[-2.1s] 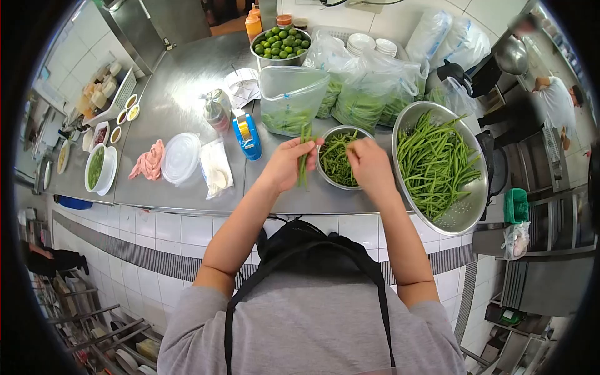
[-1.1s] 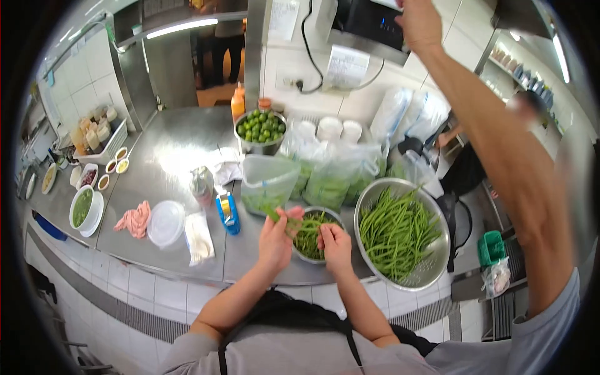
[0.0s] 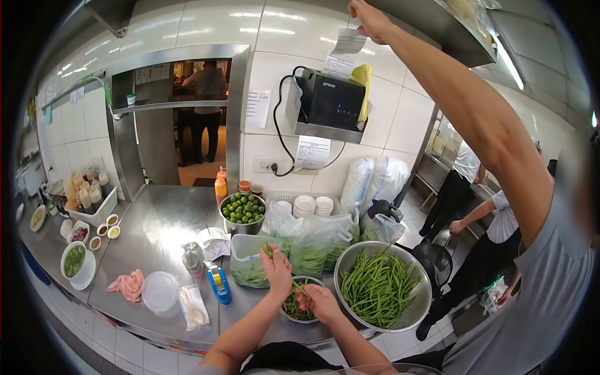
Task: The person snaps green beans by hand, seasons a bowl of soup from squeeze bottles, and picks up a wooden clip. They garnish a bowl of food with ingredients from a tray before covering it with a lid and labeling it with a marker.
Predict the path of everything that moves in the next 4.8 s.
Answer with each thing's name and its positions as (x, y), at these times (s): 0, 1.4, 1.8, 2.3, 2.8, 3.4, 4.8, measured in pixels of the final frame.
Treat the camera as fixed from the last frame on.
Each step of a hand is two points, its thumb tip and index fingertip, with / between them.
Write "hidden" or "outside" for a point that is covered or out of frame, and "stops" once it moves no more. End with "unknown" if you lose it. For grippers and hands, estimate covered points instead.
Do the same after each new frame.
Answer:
handful of green beans: (284, 272) (251, 235) (250, 227) hidden hidden hidden hidden
white order ticket: (338, 67) (338, 67) (338, 67) (338, 67) (341, 67) (142, 218) (38, 211)
left hand: (276, 247)/(276, 246) (235, 218)/(266, 217) (237, 203)/(239, 198) (233, 235)/(232, 226) (191, 227)/(197, 240) (112, 230)/(108, 214) unknown
right hand: (309, 252)/(300, 257) (273, 233)/(264, 228) (248, 226)/(249, 224) (248, 245)/(246, 240) (353, 70)/(362, 68) (147, 203)/(147, 175) (42, 208)/(41, 206)

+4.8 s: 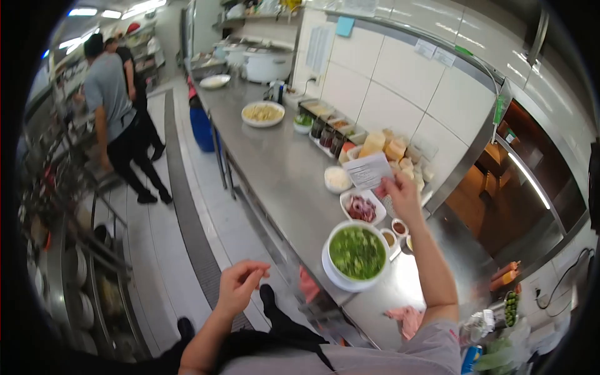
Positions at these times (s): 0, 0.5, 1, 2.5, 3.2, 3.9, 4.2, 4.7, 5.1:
white order ticket: (368, 172) (403, 43) (407, 40) stops
white bowl of green soup with plate: (357, 253) (357, 253) (357, 253) (357, 254) (390, 275) (449, 278) stops
pink cloth: (406, 321) hidden hidden (393, 274) (388, 324) (420, 311) (401, 312) (386, 301) (386, 301)
left hand: (261, 269)/(268, 264) (235, 140)/(239, 140) (248, 136)/(252, 137) (324, 243)/(327, 239) (362, 271)/(360, 267) (424, 287)/(424, 281) (429, 285)/(428, 279) (386, 247)/(386, 247) (339, 243)/(338, 241)
right hand: (384, 177)/(380, 170) (405, 47)/(405, 48) (404, 48)/(403, 54) (383, 278)/(388, 269) (391, 321)/(396, 312) (428, 309)/(436, 304) (409, 304)/(416, 300) (422, 209)/(427, 202) (393, 180)/(411, 175)

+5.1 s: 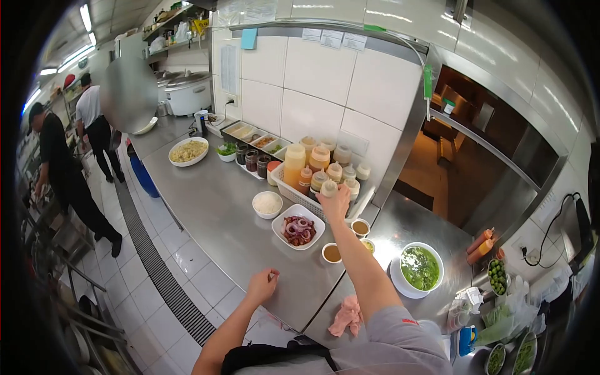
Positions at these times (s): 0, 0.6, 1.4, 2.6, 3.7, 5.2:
white order ticket: (332, 38) (332, 38) (332, 38) (332, 38) (332, 38) (346, 43)
squeeze bottle of brown sauce: (329, 194) (416, 177) (451, 286) (436, 273) (333, 193) (333, 193)
right hand: (320, 193)/(340, 182) (418, 166)/(432, 157) (442, 294)/(447, 280) (430, 268)/(435, 254) (351, 71)/(355, 54) (348, 62)/(351, 42)

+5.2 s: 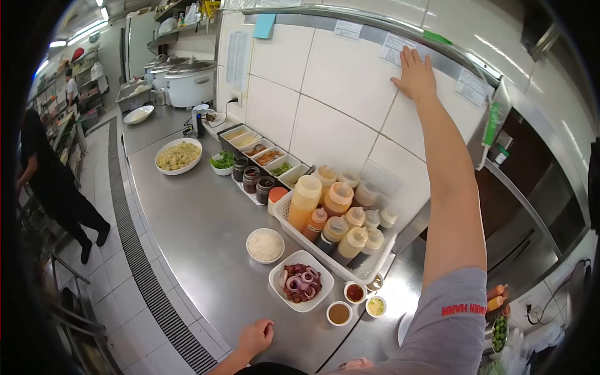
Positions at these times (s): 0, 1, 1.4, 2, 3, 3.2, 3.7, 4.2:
left hand: (270, 325)/(271, 322) (225, 336)/(228, 337) (206, 299)/(209, 297) (198, 283)/(204, 282) (186, 280)/(193, 275) (186, 281)/(193, 277) (194, 288)/(202, 283) (189, 282)/(194, 281)
right hand: (395, 76)/(404, 50) (214, 301)/(214, 284) (212, 315)/(211, 298) stops

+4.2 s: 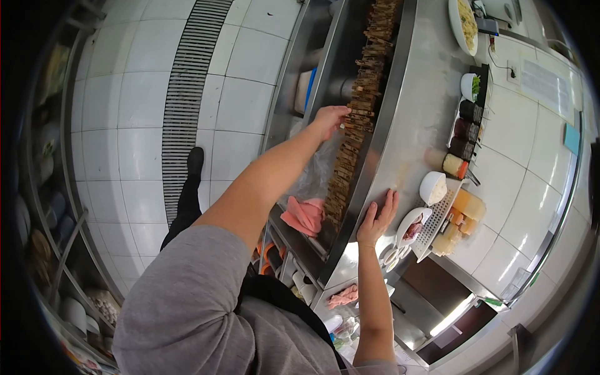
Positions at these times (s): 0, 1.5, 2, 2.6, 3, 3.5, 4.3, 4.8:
pink cloth: (344, 296) (344, 296) (344, 296) (344, 296) (344, 296) (344, 296) (344, 296) (354, 311)
wooden clip: (345, 122) (424, 234) (400, 306) (378, 333) (369, 336) (366, 337) (365, 306) (365, 306)
left hand: (350, 107)/(349, 106) (404, 232)/(405, 221) (390, 301)/(393, 294) (375, 323)/(377, 327) (372, 327)/(374, 330) (364, 321)/(375, 316) (356, 305)/(364, 299) (358, 307)/(360, 304)
right hand: (374, 201)/(392, 189) (397, 243)/(393, 234) (395, 316)/(400, 307) (374, 333)/(380, 326) (367, 334)/(371, 330) (375, 332)/(379, 328) (366, 316)/(365, 314) (357, 313)/(363, 312)

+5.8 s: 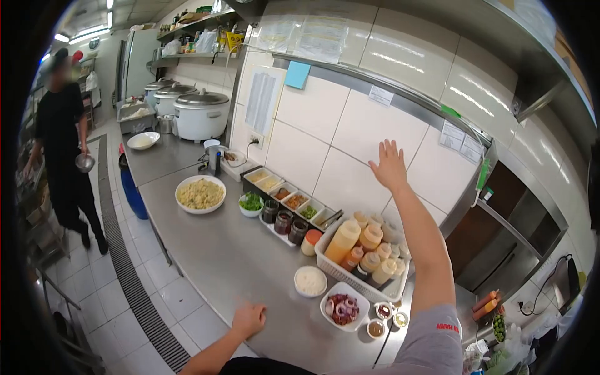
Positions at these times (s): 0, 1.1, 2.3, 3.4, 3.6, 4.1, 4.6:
white order ticket: (381, 96) (429, 121) hidden hidden hidden hidden hidden
pink cloth: hidden hidden (336, 367) (370, 362) stops
left hand: (262, 311)/(264, 307) (265, 309)/(267, 305) (252, 292)/(275, 287) outside/(432, 374) outside/(445, 365) outside/(435, 365) outside
right hand: (372, 161)/(383, 141) (427, 139)/(443, 124) (340, 364)/(341, 361) outside outside outside outside

